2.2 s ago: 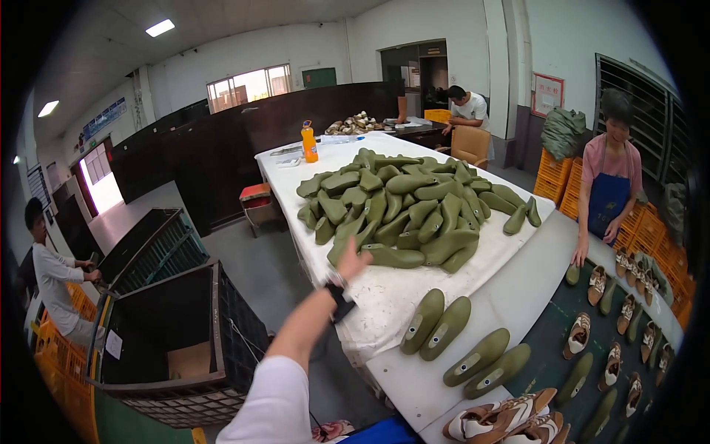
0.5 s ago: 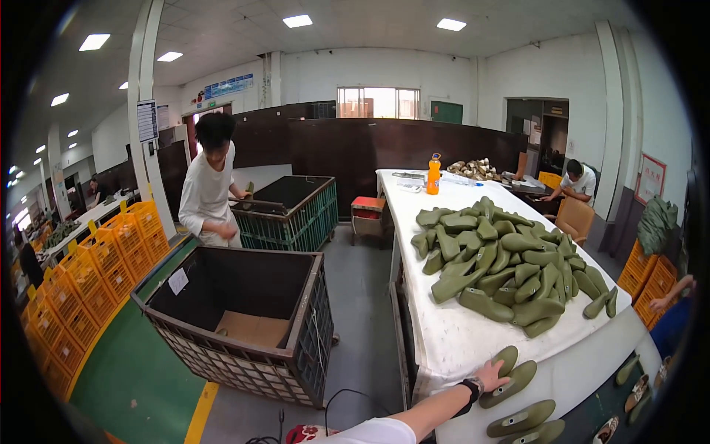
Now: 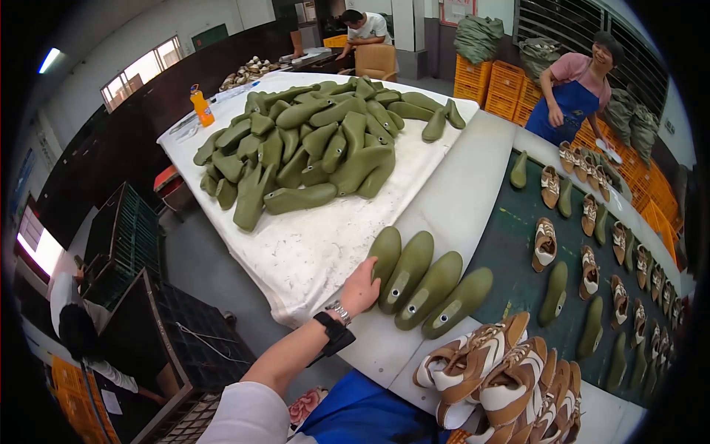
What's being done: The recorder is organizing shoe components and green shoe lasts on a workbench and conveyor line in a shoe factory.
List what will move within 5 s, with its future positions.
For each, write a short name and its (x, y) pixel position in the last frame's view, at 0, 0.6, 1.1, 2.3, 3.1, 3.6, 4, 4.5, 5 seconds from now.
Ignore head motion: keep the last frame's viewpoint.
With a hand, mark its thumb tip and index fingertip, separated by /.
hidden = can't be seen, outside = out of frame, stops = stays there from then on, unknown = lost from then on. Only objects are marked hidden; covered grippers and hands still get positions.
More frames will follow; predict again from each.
green shoe last: (458, 302) (483, 293) stops
green shoe last: (358, 169) (362, 168) (395, 191) (411, 158) stops
green shoe last: hidden (360, 134) (360, 134) (362, 167) (461, 217) (447, 217) stops
green shoe last: hidden hidden hidden hidden (356, 175) (355, 170) (367, 216) (406, 207) (406, 207)
green shoe last: hidden hidden hidden hidden (354, 163) (354, 163) (354, 163) (353, 168) (369, 184)
left hand: (378, 280)/(374, 259) (355, 191)/(338, 164) (389, 210)/(379, 182) (361, 153)/(343, 146) (456, 235)/(468, 237) (354, 188)/(353, 169) (351, 226)/(361, 208) (351, 190)/(336, 167) (362, 208)/(344, 184)
right hand: outside (463, 424)/(467, 426) (459, 422)/(462, 424) (468, 408)/(472, 410) (473, 424)/(478, 425) (476, 416)/(481, 418) (477, 423)/(481, 424) (480, 422)/(484, 423) outside

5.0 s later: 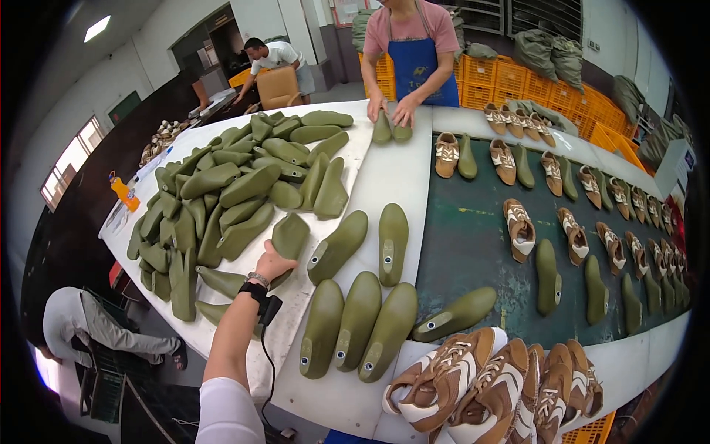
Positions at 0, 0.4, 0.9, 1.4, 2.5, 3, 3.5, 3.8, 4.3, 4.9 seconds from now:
green shoe last: (455, 314) (455, 314) (455, 314) (455, 314) (455, 314) (455, 314) (455, 314) (455, 314) (455, 314) (483, 311)
green shoe last: (288, 241) (350, 204) (482, 199) stops
green shoe last: (214, 313) (214, 313) (214, 313) (243, 330) (295, 329) stops
green shoe last: (223, 282) (223, 282) (228, 283) (231, 280) (236, 280) (233, 289) (330, 229) (359, 203) stops
left hand: (295, 264)/(270, 242) (336, 217)/(323, 190) (233, 288)/(224, 266) (245, 334)/(244, 316) (212, 283)/(215, 265) (226, 309)/(221, 297) (316, 245)/(310, 232) (348, 229)/(340, 207) (388, 259)/(380, 232) (450, 327)/(443, 308)
right hand: outside (491, 437)/(497, 437) (496, 438)/(503, 435) (503, 429)/(510, 425) (500, 431)/(508, 428) outside (489, 443)/(498, 440) outside outside outside

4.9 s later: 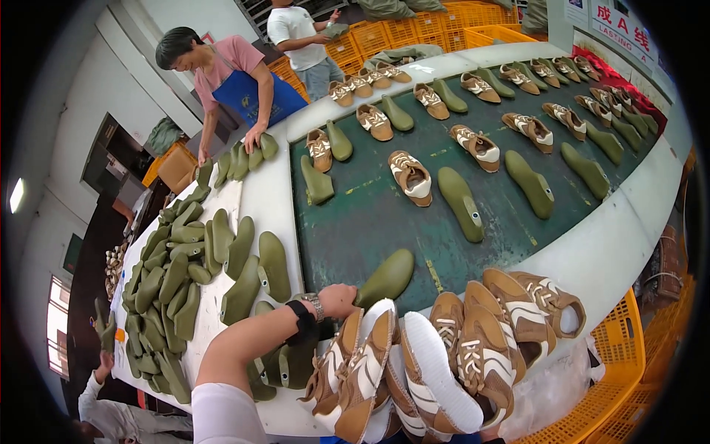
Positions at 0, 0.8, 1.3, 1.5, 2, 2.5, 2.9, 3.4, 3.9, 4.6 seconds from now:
green shoe last: (384, 280) (369, 263) (290, 354) stops
left hand: (361, 310)/(350, 295) (367, 270)/(352, 238) (289, 403)/(271, 375) (309, 398)/(289, 376) (315, 396)/(288, 372) (311, 389)/(289, 363) (310, 365)/(295, 345) (306, 358)/(299, 345) (306, 359)/(298, 345) (300, 359)/(292, 346)
right hand: (470, 418)/(480, 408) (473, 401)/(479, 401) (476, 394)/(483, 393) (477, 393)/(484, 390) (476, 393)/(483, 391) (474, 394)/(482, 391) (474, 392)/(483, 388) (474, 393)/(484, 389) (474, 391)/(483, 390) (468, 393)/(480, 391)

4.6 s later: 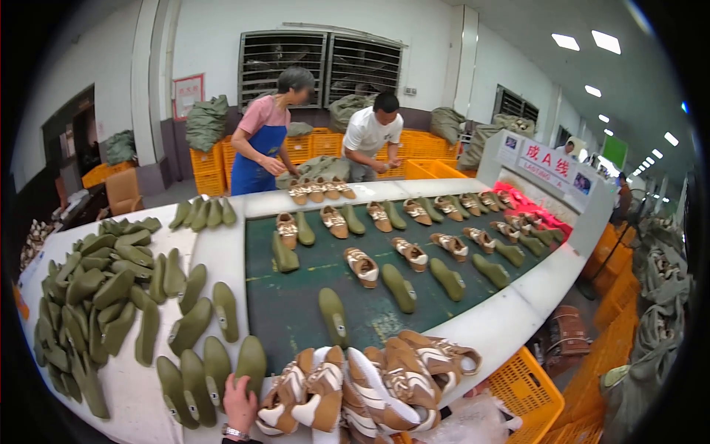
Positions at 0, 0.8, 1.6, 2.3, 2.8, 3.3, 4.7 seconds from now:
brown and white shoe upper: (321, 388) (321, 388) (321, 388) (321, 388) (321, 388) (321, 388) (351, 370)
left hand: (250, 394)/(246, 379) (253, 393)/(250, 378) (254, 391)/(251, 376) (256, 396)/(248, 374) (255, 399)/(249, 375) (254, 399)/(248, 374) outside/(363, 438)
right hand: outside/(408, 443) (402, 443)/(409, 443) (400, 442)/(409, 443) (401, 443)/outside outside outside (496, 418)/(502, 411)

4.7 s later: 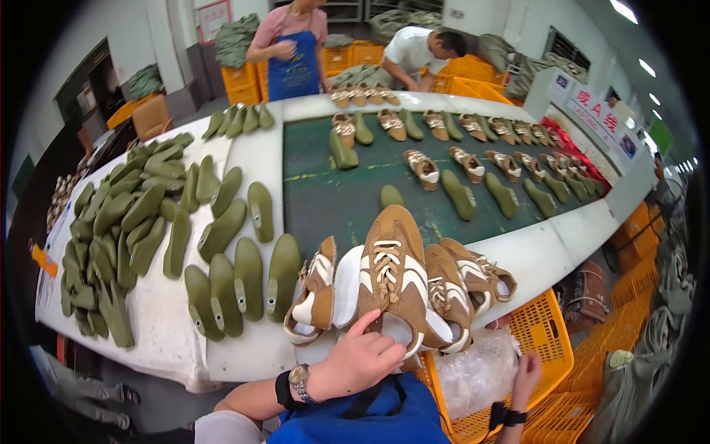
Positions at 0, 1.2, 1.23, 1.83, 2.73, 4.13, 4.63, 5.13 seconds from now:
green shoe last: (261, 211) (261, 211) (261, 211) (261, 211) (261, 211) (261, 211) (329, 207) (341, 219)
brown and white shoe upper: (390, 275) (409, 287) (411, 287) (411, 291) (437, 237) (385, 181) stops
brown and white shoe upper: (313, 292) (313, 292) (313, 292) (313, 292) (313, 292) (313, 292) (313, 292) (319, 246)
left hand: (401, 365)/(397, 356) (373, 319)/(378, 295) (374, 319)/(378, 294) (378, 322)/(398, 315) (414, 310)/(413, 283) (266, 227)/(250, 208) (332, 227)/(330, 215) (328, 256)/(313, 235)
right hand: (518, 358)/(524, 351) (414, 329)/(398, 316) (414, 329)/(397, 316) (419, 327)/(419, 315) (488, 317)/(514, 290) (425, 379)/(424, 384) (423, 386)/(424, 385) (421, 388)/(424, 379)

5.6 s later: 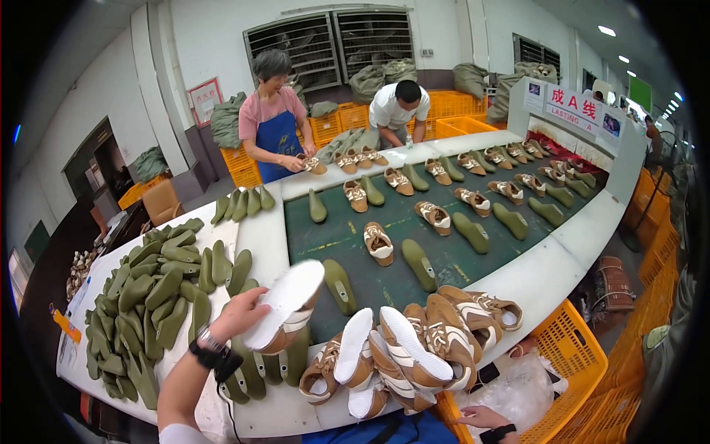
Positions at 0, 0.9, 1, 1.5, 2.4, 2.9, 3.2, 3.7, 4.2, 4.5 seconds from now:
brown and white shoe upper: (284, 307) (371, 352) (372, 356) (371, 354) (375, 348) (369, 346) (365, 345) (372, 346) (363, 342) (352, 344)
left hand: (265, 309)/(266, 293) (366, 399)/(342, 361) (344, 381)/(342, 362) (347, 385)/(345, 370) (350, 384)/(361, 372) (336, 381)/(341, 382) (358, 383)/(360, 356) (361, 374)/(367, 357) (343, 355)/(348, 341) (325, 339)/(332, 324)
right hand: (459, 423)/(463, 411) (382, 386)/(376, 364) (373, 384)/(367, 369) (379, 382)/(373, 375) (376, 378)/(376, 367) (387, 369)/(397, 358) (374, 367)/(375, 353) (376, 369)/(377, 357) (353, 405)/(356, 393) (383, 406)/(387, 390)

